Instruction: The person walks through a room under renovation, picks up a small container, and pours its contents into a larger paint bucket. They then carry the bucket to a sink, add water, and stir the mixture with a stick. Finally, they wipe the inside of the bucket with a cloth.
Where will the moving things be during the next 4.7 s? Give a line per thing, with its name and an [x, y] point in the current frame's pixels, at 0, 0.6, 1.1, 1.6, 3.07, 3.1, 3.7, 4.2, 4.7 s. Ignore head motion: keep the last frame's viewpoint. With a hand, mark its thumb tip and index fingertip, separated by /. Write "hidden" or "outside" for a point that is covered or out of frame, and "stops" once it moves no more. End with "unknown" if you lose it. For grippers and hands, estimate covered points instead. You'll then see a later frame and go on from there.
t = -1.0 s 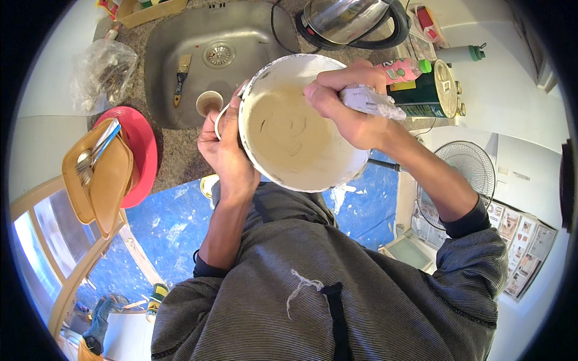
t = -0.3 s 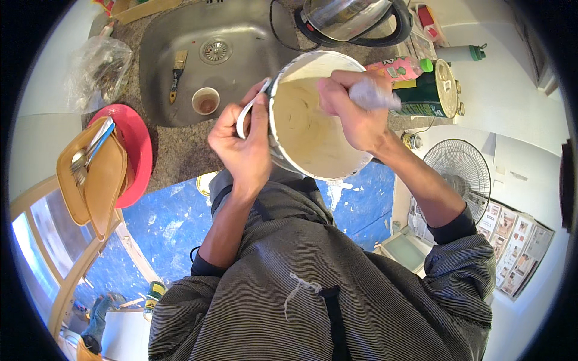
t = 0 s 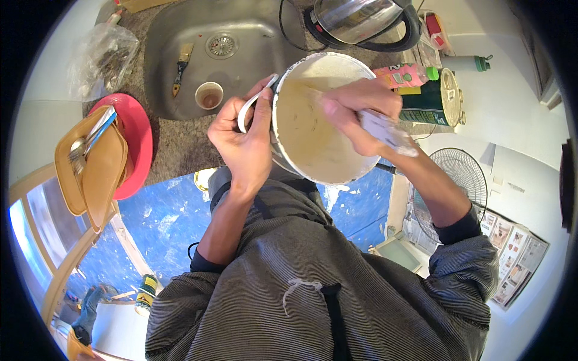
white paint bucket: [323, 119] [338, 128] [344, 125] [351, 137] [332, 139] [333, 139] [335, 139] [334, 138] [338, 138]
paint-covered stirring stick: [363, 119] [373, 118] [379, 131] [394, 153] [364, 129] [370, 124] [359, 128] [349, 128] [355, 140]
left hand: [265, 92]/[258, 123] [290, 96]/[281, 121] [292, 95]/[290, 111] [293, 107]/[290, 128] [272, 107]/[269, 133] [273, 107]/[270, 133] [273, 108]/[271, 134] [277, 111]/[270, 135] [281, 106]/[277, 132]
right hand: [329, 105]/[332, 111] [350, 93]/[356, 119] [345, 120]/[358, 141] [360, 132]/[366, 152] [349, 115]/[344, 116] [353, 114]/[348, 117] [336, 119]/[335, 111] [332, 132]/[324, 111] [334, 132]/[334, 129]

